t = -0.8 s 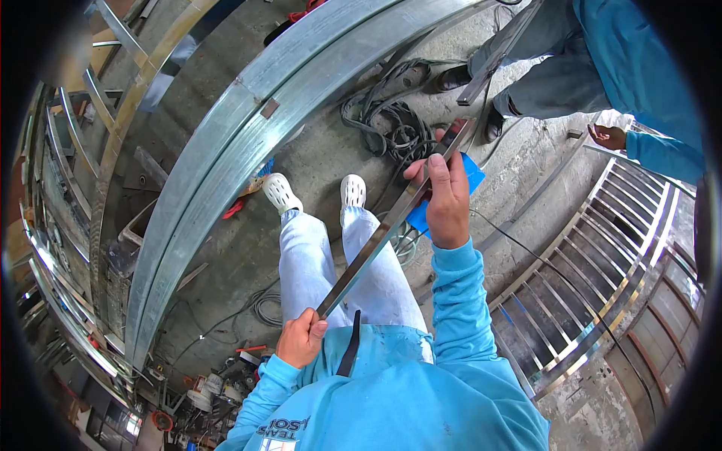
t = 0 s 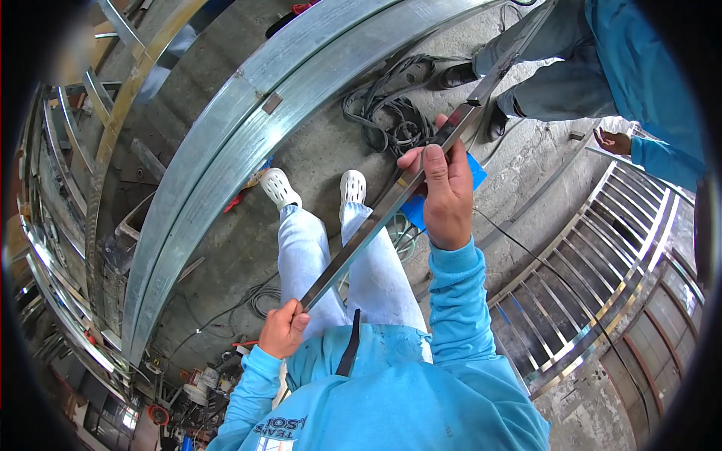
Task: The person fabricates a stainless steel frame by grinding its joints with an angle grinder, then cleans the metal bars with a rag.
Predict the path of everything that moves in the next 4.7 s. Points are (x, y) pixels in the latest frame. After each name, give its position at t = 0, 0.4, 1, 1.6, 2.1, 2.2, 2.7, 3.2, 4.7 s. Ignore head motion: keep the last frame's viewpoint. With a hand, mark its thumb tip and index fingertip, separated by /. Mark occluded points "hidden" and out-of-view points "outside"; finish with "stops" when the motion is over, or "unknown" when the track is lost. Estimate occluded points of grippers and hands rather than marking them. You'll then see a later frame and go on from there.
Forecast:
stainless steel square bar: (389, 206) (384, 203) (377, 189) (388, 179) (394, 185) (393, 187) (393, 221) (389, 215) (378, 190)
left hand: (311, 316)/(296, 319) (306, 313)/(293, 314) (296, 307)/(283, 310) (277, 307)/(266, 311) (281, 315)/(268, 320) (280, 315)/(266, 321) (280, 310)/(268, 315) (287, 311)/(277, 316) (278, 312)/(267, 316)
right hand: (436, 145)/(434, 122) (432, 140)/(435, 117) (424, 128)/(423, 106) (498, 86)/(462, 83) (470, 71)/(457, 93) (469, 72)/(457, 94) (520, 5)/(521, 20) outside (427, 150)/(402, 165)

